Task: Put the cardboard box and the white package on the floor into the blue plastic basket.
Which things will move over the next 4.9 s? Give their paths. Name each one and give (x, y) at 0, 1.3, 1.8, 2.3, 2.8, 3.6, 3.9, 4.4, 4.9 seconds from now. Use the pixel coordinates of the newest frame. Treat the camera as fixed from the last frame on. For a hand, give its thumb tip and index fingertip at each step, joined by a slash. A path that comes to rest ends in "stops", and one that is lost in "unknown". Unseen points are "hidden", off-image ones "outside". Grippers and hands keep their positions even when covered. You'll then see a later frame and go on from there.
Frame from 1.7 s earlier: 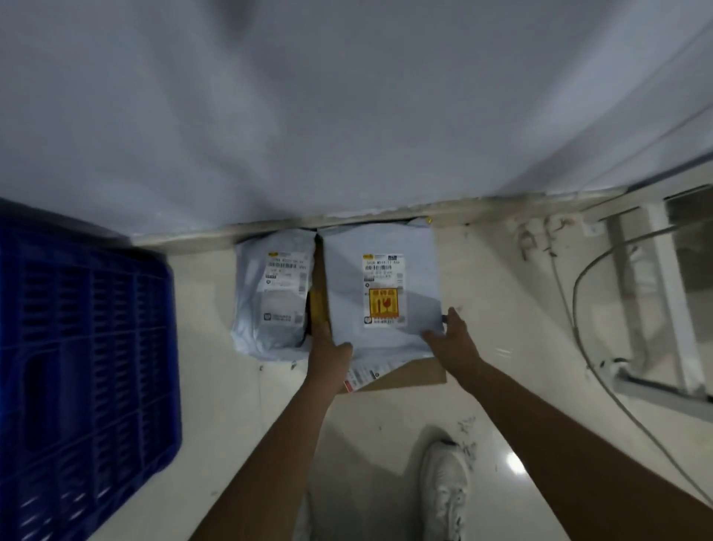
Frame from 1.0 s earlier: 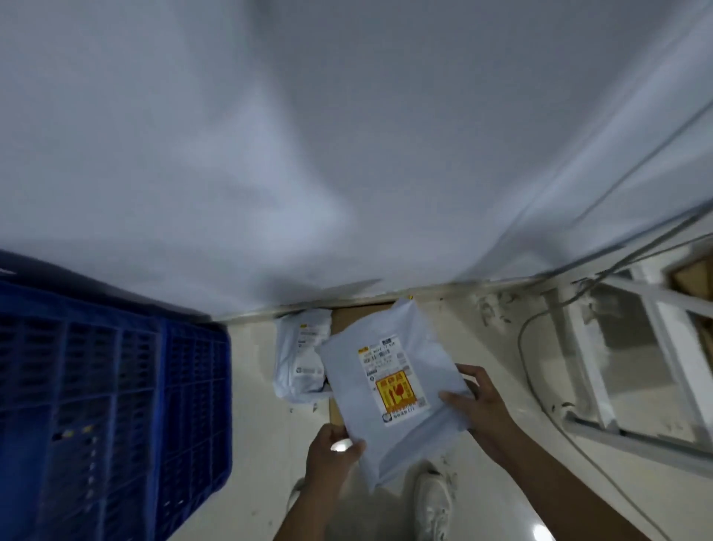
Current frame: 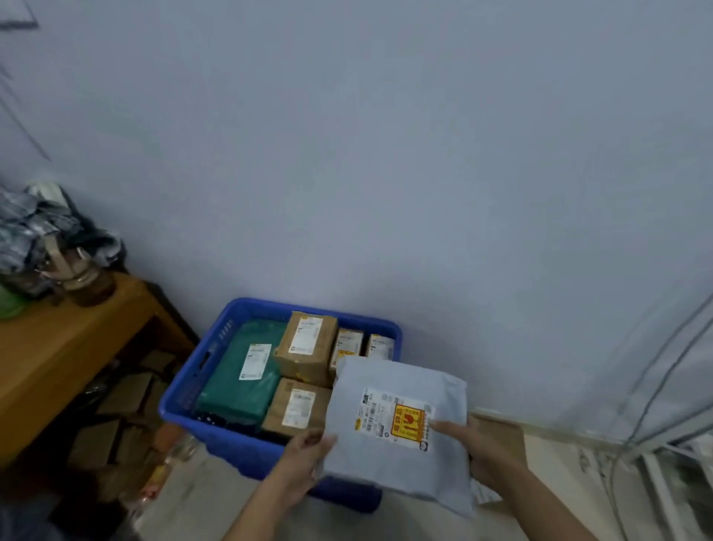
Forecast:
white mailer with yellow fragile sticker: (399, 429) (329, 418) (333, 418) (331, 416) (337, 421) stops
left hand: (337, 443)/(332, 444) (295, 432)/(294, 432) (302, 435)/(297, 433) (304, 421)/(305, 417) (309, 423)/(313, 415) (306, 340)/(307, 327) (384, 362)/(379, 344) (595, 429)/(559, 392) (563, 366)/(545, 359)
right hand: (425, 431)/(432, 415) (358, 427)/(358, 414) (368, 417)/(375, 421) (344, 427)/(359, 407) (346, 435)/(366, 417) (365, 386)/(392, 374) (462, 433)/(499, 414) (709, 511)/outside (634, 410)/(649, 400)

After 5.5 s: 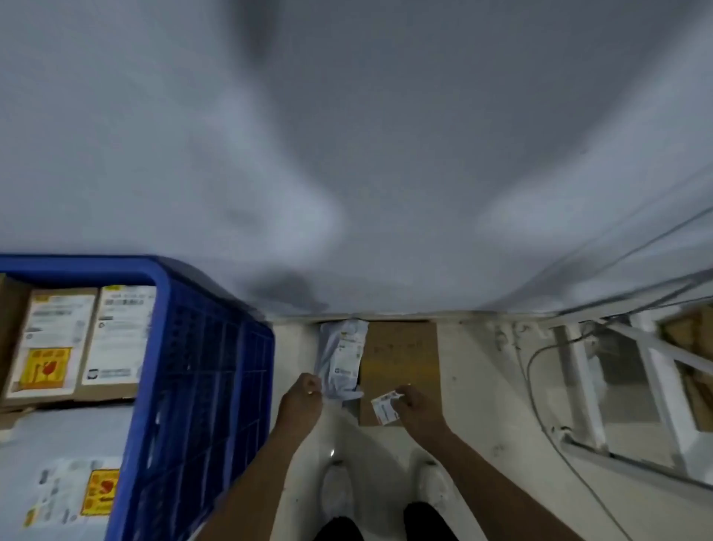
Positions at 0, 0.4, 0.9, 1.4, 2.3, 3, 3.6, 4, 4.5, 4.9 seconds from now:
small crumpled white mailer: (342, 358) (342, 358) (339, 377) (335, 354) hidden hidden outside outside outside outside
left hand: (313, 391)/(321, 389) (316, 376)/(314, 366) (333, 388)/(323, 385) (324, 378)/(319, 391) unknown
right hand: (391, 401)/(394, 393) (362, 372)/(365, 363) (351, 392)/(349, 392) (353, 375)/(347, 368) unknown

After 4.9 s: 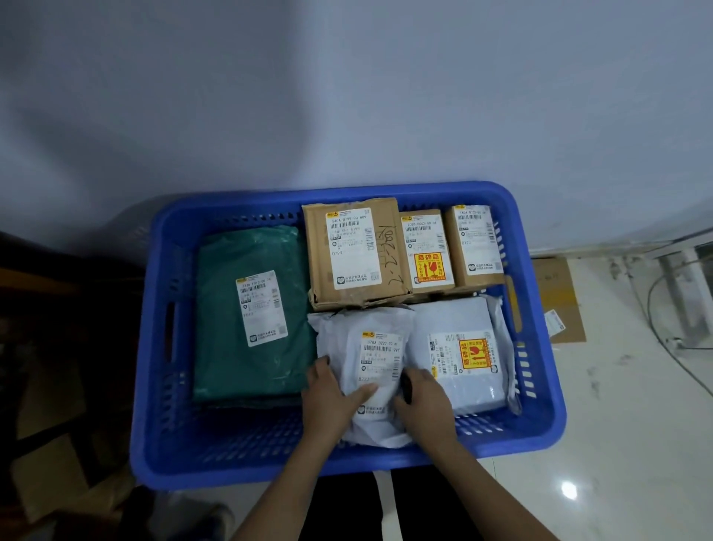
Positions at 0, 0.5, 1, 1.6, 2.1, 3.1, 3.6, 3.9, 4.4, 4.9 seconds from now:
flat cardboard box with yellow tape: (557, 299) (557, 299) (557, 299) (557, 299) (557, 299) (557, 299) (547, 313) (580, 314) (712, 278) outside
left hand: (378, 385)/(328, 356) (342, 378)/(306, 356) (501, 240)/(430, 216) unknown
right hand: (396, 391)/(399, 382) (405, 387)/(412, 367) (687, 322)/(677, 273) unknown

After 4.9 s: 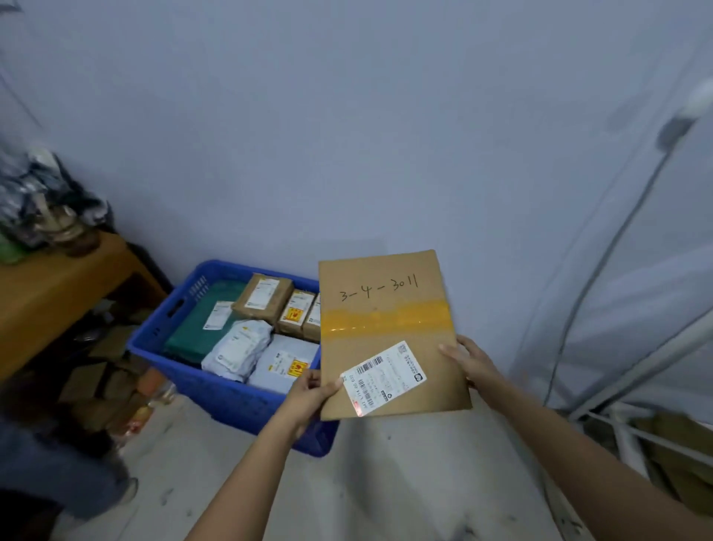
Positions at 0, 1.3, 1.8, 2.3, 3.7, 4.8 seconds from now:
flat cardboard box with yellow tape: (389, 332) (87, 253) (107, 222) (160, 266) (194, 311) (207, 312)
left hand: (343, 383)/(331, 382) (26, 279)/(37, 301) (46, 229)/(51, 238) (111, 267)/(114, 273) (154, 308)/(155, 310) (184, 302)/(188, 299)
right hand: (438, 345)/(443, 338) (124, 230)/(150, 229) (123, 220)/(147, 222) (170, 272)/(187, 269) (213, 316)/(232, 309) (231, 324)/(233, 328)

